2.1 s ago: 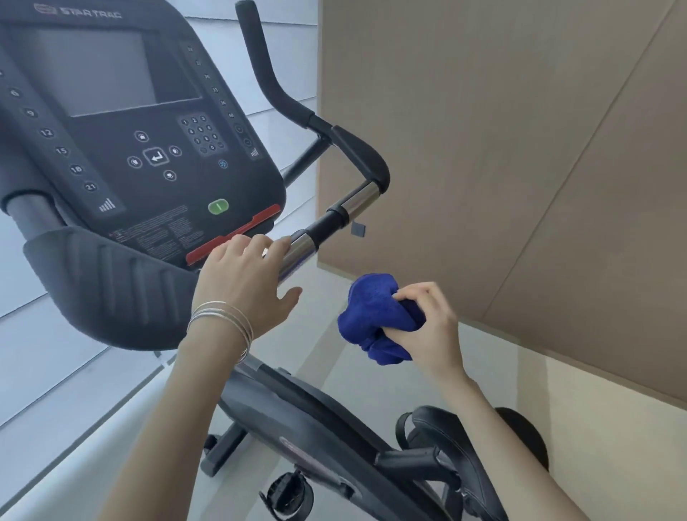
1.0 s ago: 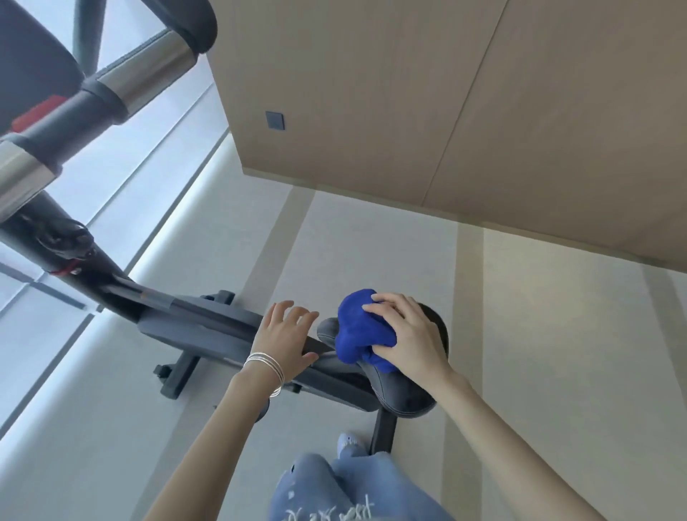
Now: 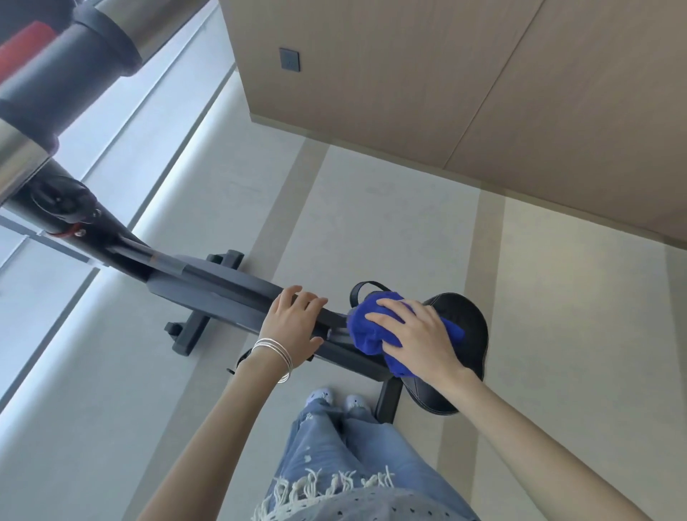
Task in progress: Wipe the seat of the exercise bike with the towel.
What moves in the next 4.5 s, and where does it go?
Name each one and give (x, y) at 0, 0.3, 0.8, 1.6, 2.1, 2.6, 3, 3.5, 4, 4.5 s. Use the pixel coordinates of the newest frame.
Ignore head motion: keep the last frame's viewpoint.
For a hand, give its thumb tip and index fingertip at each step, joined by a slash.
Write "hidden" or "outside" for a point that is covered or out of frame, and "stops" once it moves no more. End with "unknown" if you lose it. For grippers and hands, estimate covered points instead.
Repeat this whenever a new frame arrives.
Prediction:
blue towel: (384, 328) (383, 329) (378, 327) (429, 351) (446, 334) (436, 348) (465, 342) (447, 327) (462, 338) (461, 331)
left hand: (323, 331)/(326, 290) (333, 342)/(336, 301) (340, 336)/(341, 295) (365, 333)/(372, 302) (383, 344)/(387, 307) (390, 344)/(385, 307) (382, 344)/(389, 305) stops
right hand: (390, 346)/(375, 320) (375, 328)/(367, 303) (367, 327)/(367, 309) (425, 365)/(420, 341) (435, 334)/(438, 312) (418, 348)/(422, 332) (455, 331)/(458, 317) (432, 313)/(438, 302) (458, 326)/(467, 315) (460, 312)/(471, 301)

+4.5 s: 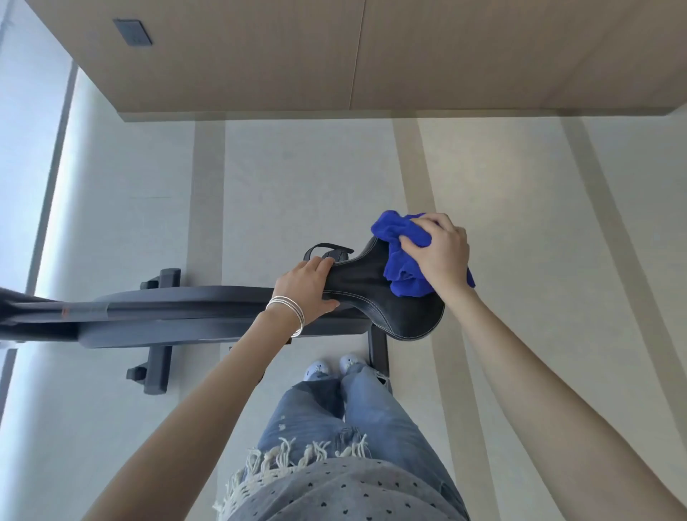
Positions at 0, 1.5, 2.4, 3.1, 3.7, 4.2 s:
blue towel: (410, 255) (384, 311) (401, 321) (409, 266) (394, 269) (381, 281)
left hand: (339, 297)/(331, 259) (319, 300)/(313, 267) (322, 297)/(312, 266) (327, 293)/(310, 267) (327, 294)/(309, 263) (297, 302)/(291, 270)
right hand: (403, 237)/(410, 223) (375, 334)/(368, 315) (391, 322)/(389, 306) (400, 242)/(412, 233) (382, 250)/(394, 238) (370, 273)/(370, 258)

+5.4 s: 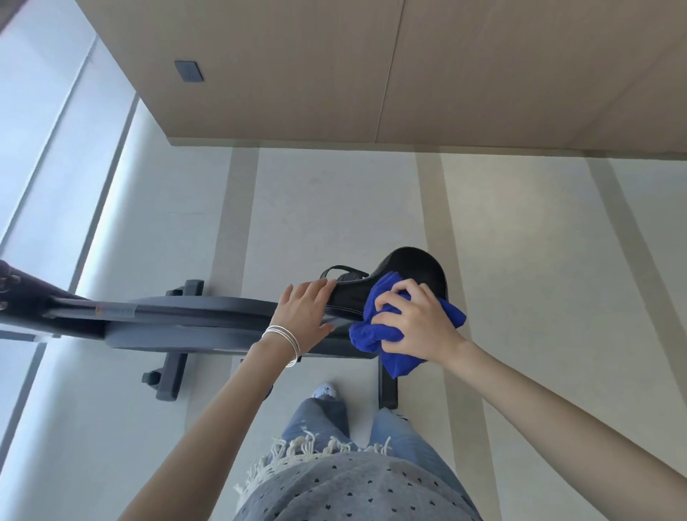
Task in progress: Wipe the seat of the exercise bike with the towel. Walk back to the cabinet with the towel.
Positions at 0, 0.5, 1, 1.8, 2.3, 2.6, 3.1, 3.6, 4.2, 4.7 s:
blue towel: (395, 322) (463, 346) (544, 358) (578, 428) outside outside outside outside outside outside
left hand: (334, 319)/(333, 273) (344, 325)/(335, 280) (427, 347)/(415, 306) (492, 369)/(506, 335) (552, 421)/(581, 393) (638, 507)/(678, 487) outside outside outside outside
right hand: (383, 337)/(380, 327) (454, 349)/(450, 338) (530, 354)/(526, 340) (573, 408)/(580, 393) (642, 509)/(654, 499) outside outside outside outside outside

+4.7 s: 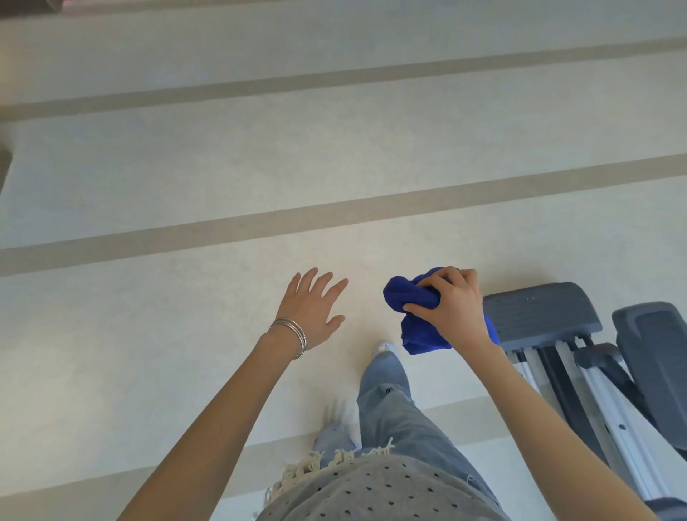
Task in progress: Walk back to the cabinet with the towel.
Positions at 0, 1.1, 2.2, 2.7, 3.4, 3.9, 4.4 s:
blue towel: (426, 312) (463, 134) (469, 11) outside outside outside outside
left hand: (343, 310)/(343, 273) (402, 129)/(404, 106) (419, 24)/(418, 12) outside outside outside outside
right hand: (409, 305)/(421, 292) (453, 127)/(456, 119) (462, 4)/outside outside outside outside outside

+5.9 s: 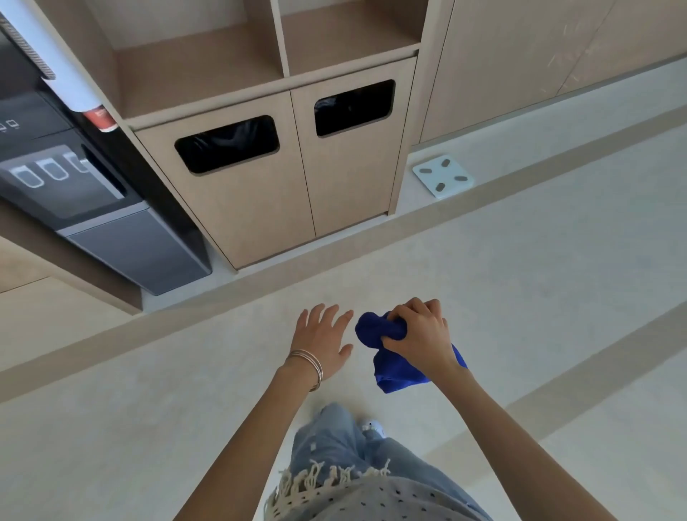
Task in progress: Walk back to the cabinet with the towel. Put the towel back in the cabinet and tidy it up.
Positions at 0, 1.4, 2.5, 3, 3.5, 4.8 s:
blue towel: (398, 351) (396, 124) (358, 45) (355, 43) (357, 46) (338, 34)
left hand: (349, 339)/(349, 304) (360, 126)/(357, 110) (336, 55)/(331, 41) (343, 49)/(336, 36) (352, 59)/(345, 40) (339, 51)/(340, 43)
right hand: (384, 333)/(388, 320) (386, 114)/(387, 110) (348, 36)/(349, 32) (372, 28)/(367, 32) (374, 37)/(368, 40) (359, 41)/(357, 35)

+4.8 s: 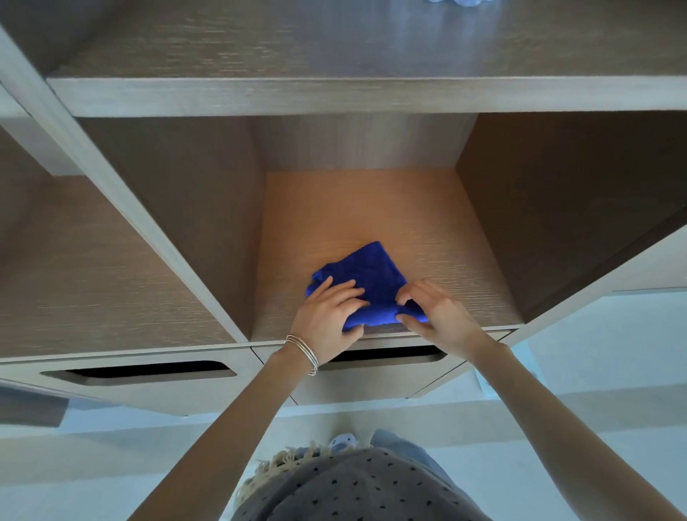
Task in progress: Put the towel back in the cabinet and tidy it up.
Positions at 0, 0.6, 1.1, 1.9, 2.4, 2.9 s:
blue towel: (366, 288) (377, 332) (366, 297) (370, 294) (314, 282) (304, 284)
left hand: (356, 323)/(365, 304) (353, 291)/(359, 269) (361, 304)/(354, 269) (365, 309)/(364, 276) (300, 301)/(298, 267) (282, 316)/(290, 276)
right hand: (399, 319)/(401, 303) (393, 300)/(385, 292) (380, 297)/(373, 275) (373, 319)/(380, 278) (314, 308)/(320, 270) (324, 299)/(322, 273)

